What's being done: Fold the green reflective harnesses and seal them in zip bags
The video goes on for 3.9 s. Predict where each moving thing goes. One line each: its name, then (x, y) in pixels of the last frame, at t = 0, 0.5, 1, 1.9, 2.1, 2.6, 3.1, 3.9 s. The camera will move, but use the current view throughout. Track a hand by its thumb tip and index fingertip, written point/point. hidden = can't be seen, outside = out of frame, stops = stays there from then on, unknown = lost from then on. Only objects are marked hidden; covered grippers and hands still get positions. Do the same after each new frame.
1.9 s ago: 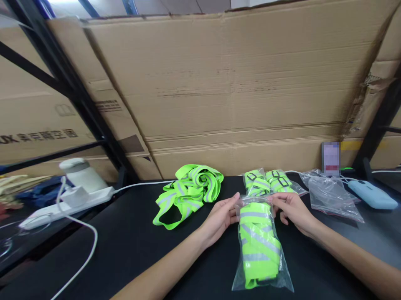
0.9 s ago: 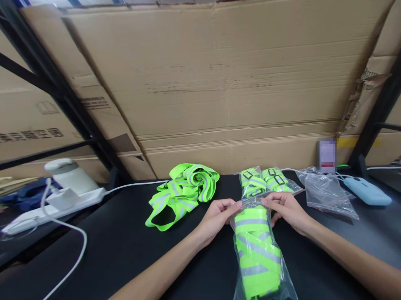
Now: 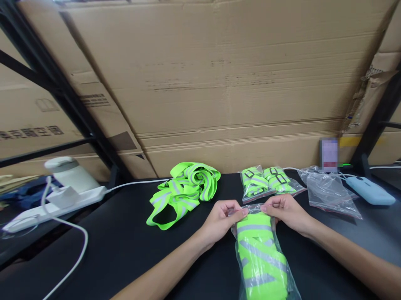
zip bag with folded green harness: (262, 256) (262, 258) (260, 261) (261, 263) (263, 261) (265, 262) (267, 264) (261, 256)
left hand: (252, 210)/(241, 220) (253, 211)/(248, 220) (255, 216)/(249, 222) (255, 213)/(251, 224) (252, 212)/(247, 224) (255, 215)/(248, 224) (257, 218)/(252, 226) (251, 214)/(242, 224)
right hand: (260, 208)/(262, 216) (256, 211)/(256, 218) (254, 213)/(256, 222) (254, 220)/(255, 220) (256, 216)/(257, 219) (254, 216)/(257, 221) (254, 223)/(254, 224) (258, 205)/(252, 218)

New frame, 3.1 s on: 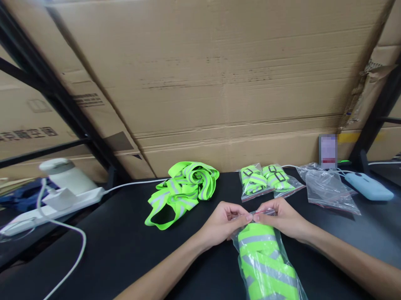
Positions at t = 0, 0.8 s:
zip bag with folded green harness: (266, 262) (260, 254)
left hand: (256, 216)/(251, 225) (250, 212)/(240, 222)
right hand: (252, 221)/(253, 222) (256, 203)/(251, 216)

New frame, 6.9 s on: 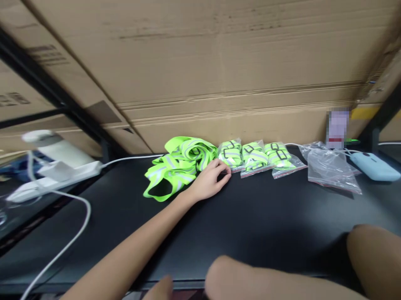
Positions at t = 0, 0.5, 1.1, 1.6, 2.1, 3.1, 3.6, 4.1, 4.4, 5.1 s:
green reflective harness: (195, 152) (195, 152) (195, 152) (195, 152) (195, 152) (189, 159) (177, 154) (238, 169) (243, 173) (240, 208)
left hand: (229, 174)/(229, 175) (227, 175)/(228, 176) (223, 176)/(224, 176) (221, 175)/(223, 173) (219, 166)/(218, 169) (188, 154)/(177, 147) (151, 137)/(159, 141) (225, 183)/(247, 177) (231, 196)/(248, 193) (239, 199)/(235, 179)

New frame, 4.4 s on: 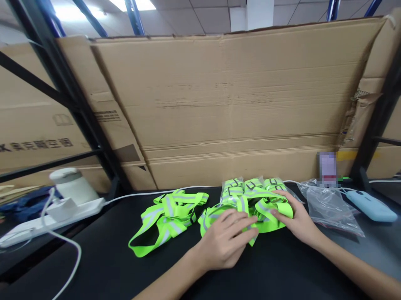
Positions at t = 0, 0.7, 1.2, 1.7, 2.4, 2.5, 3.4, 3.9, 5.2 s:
green reflective harness: (249, 212) (248, 255) (249, 249) (258, 250) (256, 267) (257, 268) (231, 246) (232, 245) (231, 241)
left hand: (241, 237)/(258, 232) (248, 241)/(243, 219) (230, 218)/(232, 214) (250, 240)/(247, 226) (251, 226)/(255, 214) (254, 228)/(255, 222) (214, 185)/(205, 197) (209, 183)/(200, 195) (208, 185)/(200, 195)
right hand: (271, 210)/(271, 194) (266, 234)/(261, 217) (274, 236)/(279, 228) (267, 226)/(264, 224) (264, 246)/(250, 234) (263, 244)/(251, 232) (272, 245)/(271, 229) (284, 208)/(279, 202) (288, 204)/(292, 205)

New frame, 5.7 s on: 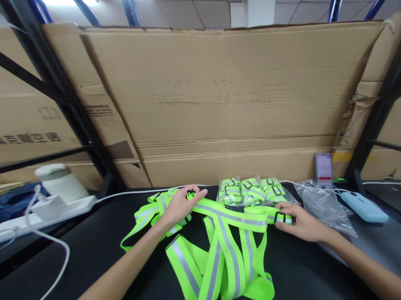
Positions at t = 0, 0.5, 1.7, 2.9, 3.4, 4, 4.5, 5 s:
green reflective harness: (227, 247) (227, 241) (242, 214) (252, 275) (254, 275) (253, 274) (254, 264) (254, 277)
left hand: (207, 191)/(197, 198) (202, 202)/(191, 200) (191, 182)/(187, 176) (189, 273)/(204, 251) outside/(239, 288) outside/(244, 285) (228, 297)/(244, 285) outside
right hand: (276, 223)/(280, 227) (288, 211)/(287, 209) (311, 171)/(306, 170) outside/(309, 256) outside/(260, 277) outside outside/(261, 293) outside

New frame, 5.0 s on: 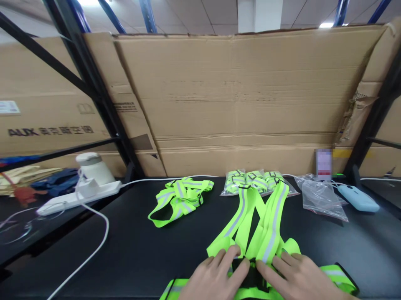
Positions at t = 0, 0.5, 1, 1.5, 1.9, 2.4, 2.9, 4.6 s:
green reflective harness: (256, 242) (260, 217) (264, 232) (263, 227) (257, 220) (253, 210) (252, 209) (258, 174)
left hand: (230, 289)/(245, 264) (239, 242)/(251, 232) (255, 215)/(262, 210) (267, 191)/(272, 195) (236, 159)/(236, 163) (239, 180)/(243, 162) (250, 146)/(248, 152) (232, 78)/(251, 95)
right hand: outside/(260, 265) (272, 243)/(264, 234) (292, 189)/(289, 187) (299, 194)/(290, 187) (294, 174)/(291, 171) (272, 164)/(269, 152) (262, 167)/(271, 175) (288, 108)/(276, 115)

